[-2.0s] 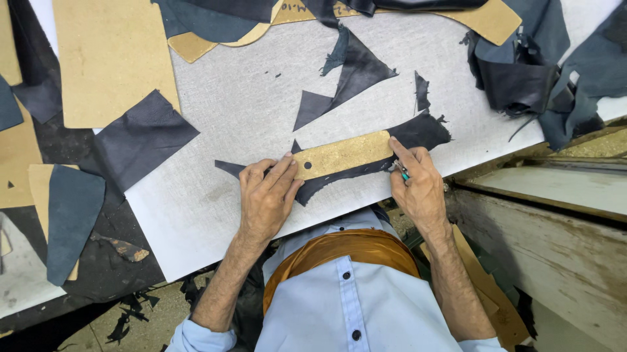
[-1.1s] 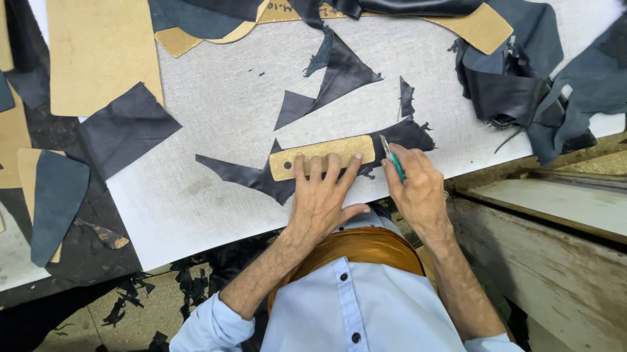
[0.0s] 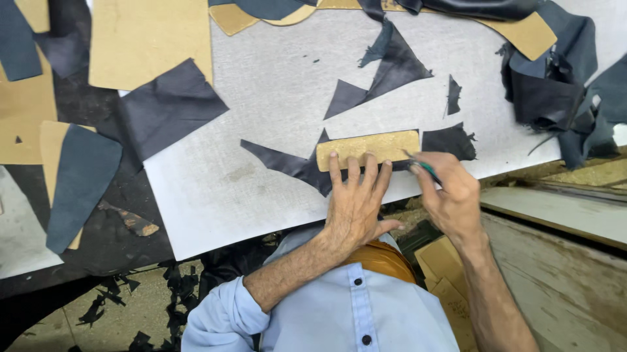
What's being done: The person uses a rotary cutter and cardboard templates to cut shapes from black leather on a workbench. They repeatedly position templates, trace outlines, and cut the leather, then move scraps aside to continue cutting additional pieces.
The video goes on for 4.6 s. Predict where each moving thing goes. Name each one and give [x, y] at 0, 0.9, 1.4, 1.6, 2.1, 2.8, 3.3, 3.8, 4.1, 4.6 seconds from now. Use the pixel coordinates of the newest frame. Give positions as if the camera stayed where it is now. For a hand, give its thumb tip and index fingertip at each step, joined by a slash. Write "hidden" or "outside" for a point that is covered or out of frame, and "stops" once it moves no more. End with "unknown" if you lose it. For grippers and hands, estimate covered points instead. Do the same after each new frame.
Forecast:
teal-handled cutter: [425, 168] [437, 167] [353, 184] [325, 190] [391, 170] [482, 167] [436, 128] [427, 114] [421, 106] [457, 105]
narrow cardboard template with hole: [367, 150] [368, 146] [379, 150] [380, 150] [390, 149] [369, 147] [372, 169] [372, 170] [372, 171] [369, 178]
black leather strip: hidden hidden hidden hidden hidden hidden [363, 135] [342, 121] [358, 124] [381, 124]
squarish ragged black leather scrap: [449, 143] [449, 143] [449, 143] [449, 143] [449, 143] [481, 134] [475, 133] [469, 132] stops
left hand: [398, 225]/[385, 163] [371, 179]/[378, 152] [350, 161]/[399, 150] [349, 162]/[399, 148] [354, 159]/[405, 144] [367, 164]/[393, 138] [392, 187]/[390, 158] unknown
right hand: [415, 168]/[416, 155] [427, 166]/[430, 154] [322, 175]/[322, 176] [328, 210]/[329, 194] [333, 179]/[328, 173] [459, 162]/[473, 146] [416, 133]/[402, 126] [341, 97]/[345, 75] [392, 112]/[414, 90] [423, 105]/[434, 106]

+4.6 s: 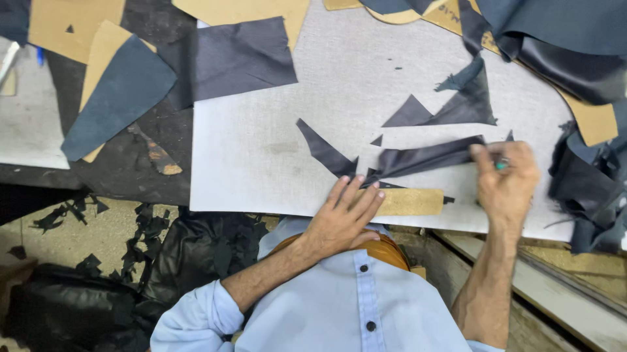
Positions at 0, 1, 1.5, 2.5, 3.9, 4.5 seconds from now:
teal-handled cutter: [501, 163] [543, 168] [433, 165] [447, 230] [510, 186] [456, 235]
narrow cardboard template with hole: [397, 201] [385, 191] [385, 191] [381, 186] outside outside
black leather strip: [431, 156] [363, 167] [302, 177] [470, 39] stops
thin black leather offcut with pointed tail: [341, 165] [374, 146] [322, 121] [322, 121] [426, 230] hidden
squarish ragged black leather scrap: [504, 193] [504, 193] [504, 193] [504, 193] [521, 199] hidden
triangular black leather scrap: [462, 103] [462, 103] [462, 103] [462, 103] [430, 198] hidden
rectangular black leather piece: [243, 57] [243, 57] [243, 57] [246, 47] [219, 48] [219, 48]
left hand: [379, 242]/[381, 194] [365, 129]/[369, 122] [355, 184]/[353, 168] [231, 49]/[232, 38] [387, 221]/[402, 216] [415, 222]/[443, 193]
right hand: [469, 151]/[478, 156] [504, 120]/[506, 118] [396, 154]/[399, 133] [376, 205]/[391, 174] [502, 185]/[509, 183] [442, 227]/[441, 219]

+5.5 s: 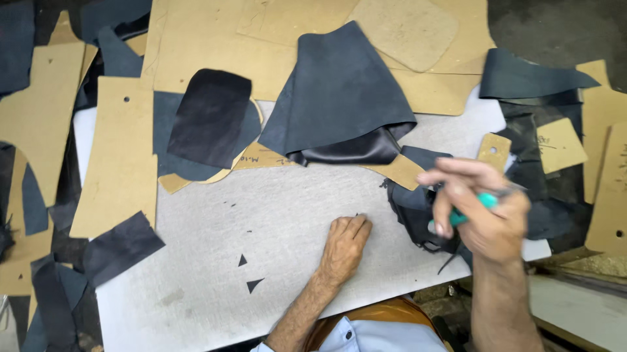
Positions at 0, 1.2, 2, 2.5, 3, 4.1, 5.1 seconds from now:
teal-handled cutter: [477, 204] [361, 216] [368, 217] [408, 125] [317, 208] [377, 110] [436, 13]
small jagged leather scrap: [359, 217] hidden hidden hidden hidden [318, 250] [318, 250]
stack of rounded black and blue leather pieces: [210, 118] [193, 107] [170, 32] stops
large folded blue-gray leather sheet: [340, 98] [340, 98] [340, 98] [338, 96] [308, 168] [257, 146] [276, 43]
rounded rectangular cardboard template: [404, 29] [404, 29] [404, 29] [404, 29] [404, 29] [404, 29] [395, 12]
large stacked cardboard pattern sheets: [265, 44] [265, 44] [265, 44] [265, 44] [265, 44] [309, 32] [340, 61]
left hand: [359, 237]/[366, 222] [191, 143]/[195, 115] [224, 112]/[208, 79] [309, 143]/[301, 109] [282, 166]/[283, 137] [221, 148]/[211, 133] [284, 75]/[295, 40]
right hand: [455, 192]/[447, 168] [350, 209]/[358, 196] [351, 211]/[357, 198] [387, 120]/[405, 110] [299, 204]/[294, 189] [369, 77]/[371, 93] [398, 39]/outside

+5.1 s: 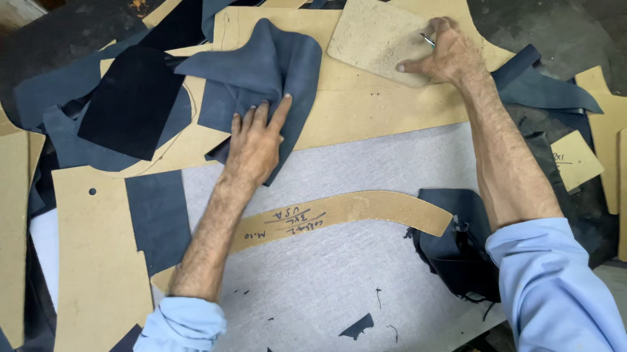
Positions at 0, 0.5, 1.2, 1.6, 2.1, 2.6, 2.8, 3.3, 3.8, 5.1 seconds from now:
teal-handled cutter: [429, 40] [424, 68] [420, 74] [413, 88] [413, 127] [508, 253] outside outside outside outside
large folded blue-gray leather sheet: [260, 93] [264, 116] stops
rounded rectangular cardboard template: [382, 41] [387, 49] [381, 78] [379, 87] [370, 99] [460, 179] [466, 289] outside outside hidden
long curved cardboard template: [304, 217] [304, 217] [304, 217] [304, 217] [304, 217] [304, 217] [304, 217] [304, 217] [304, 217] [284, 199]
long ragged black leather piece: [456, 252] [456, 252] [456, 252] [456, 252] [456, 252] [456, 252] [456, 252] [456, 252] [456, 252] [534, 302]
left hand: [278, 131]/[285, 93] [353, 318]/[317, 277] [368, 336]/[370, 327] [374, 345]/[368, 335] [370, 337]/[367, 333] outside outside outside/[279, 347] outside [343, 190]/[316, 160]
right hand: [393, 71]/[433, 14] [392, 94]/[440, 40] [385, 103]/[416, 84] [383, 108]/[413, 87] [370, 112]/[384, 107] [479, 230]/[478, 205] [489, 340]/[487, 323] outside outside [574, 311]/[559, 295]

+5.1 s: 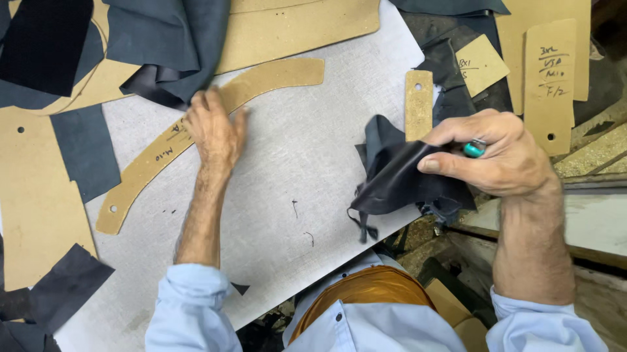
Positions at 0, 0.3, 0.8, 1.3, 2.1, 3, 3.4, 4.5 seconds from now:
teal-handled cutter: [474, 149] [385, 163] [309, 192] [289, 174] [373, 182] [387, 195] [400, 199] [352, 283]
long ragged black leather piece: [397, 176] [333, 204] [101, 267] [175, 248] [204, 228] [231, 222] [233, 228] [248, 221]
left hand: [253, 110]/[220, 81] [338, 208]/[333, 174] outside [76, 303]/[67, 305] [166, 275]/[149, 260] [210, 265]/[211, 248] [243, 269]/[236, 247] [286, 239]/[241, 204]
right hand: [420, 174]/[411, 163] [354, 197]/[340, 182] [292, 231]/[283, 216] [281, 194]/[264, 143] [360, 177]/[362, 174] [387, 192]/[376, 181] [399, 189]/[391, 180] [335, 285]/[333, 280]

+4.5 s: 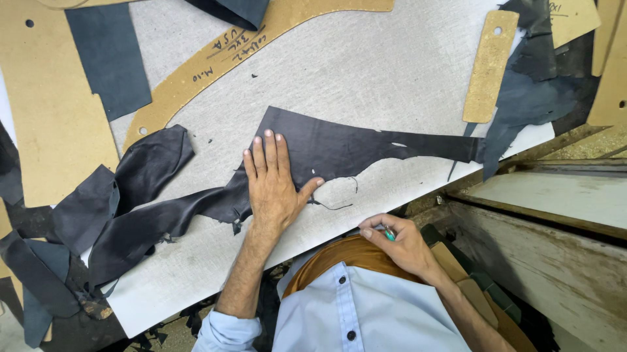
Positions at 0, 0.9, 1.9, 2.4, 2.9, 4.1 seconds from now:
teal-handled cutter: [386, 232] [426, 298] [585, 171] [407, 147] [400, 146] [404, 191]
wide cardboard template marked F/2: hidden outside [578, 59] [328, 145] stops
left hand: [322, 183]/[278, 141] [311, 205]/[286, 170] [280, 188]/[264, 173] [259, 161]/[250, 144] [268, 156]/[263, 143] [270, 165]/[265, 138]
right hand: [369, 232]/[365, 228] [405, 296]/[409, 297] [575, 143]/[571, 138] [387, 153]/[386, 147] [384, 149]/[400, 140] [386, 189]/[394, 161]

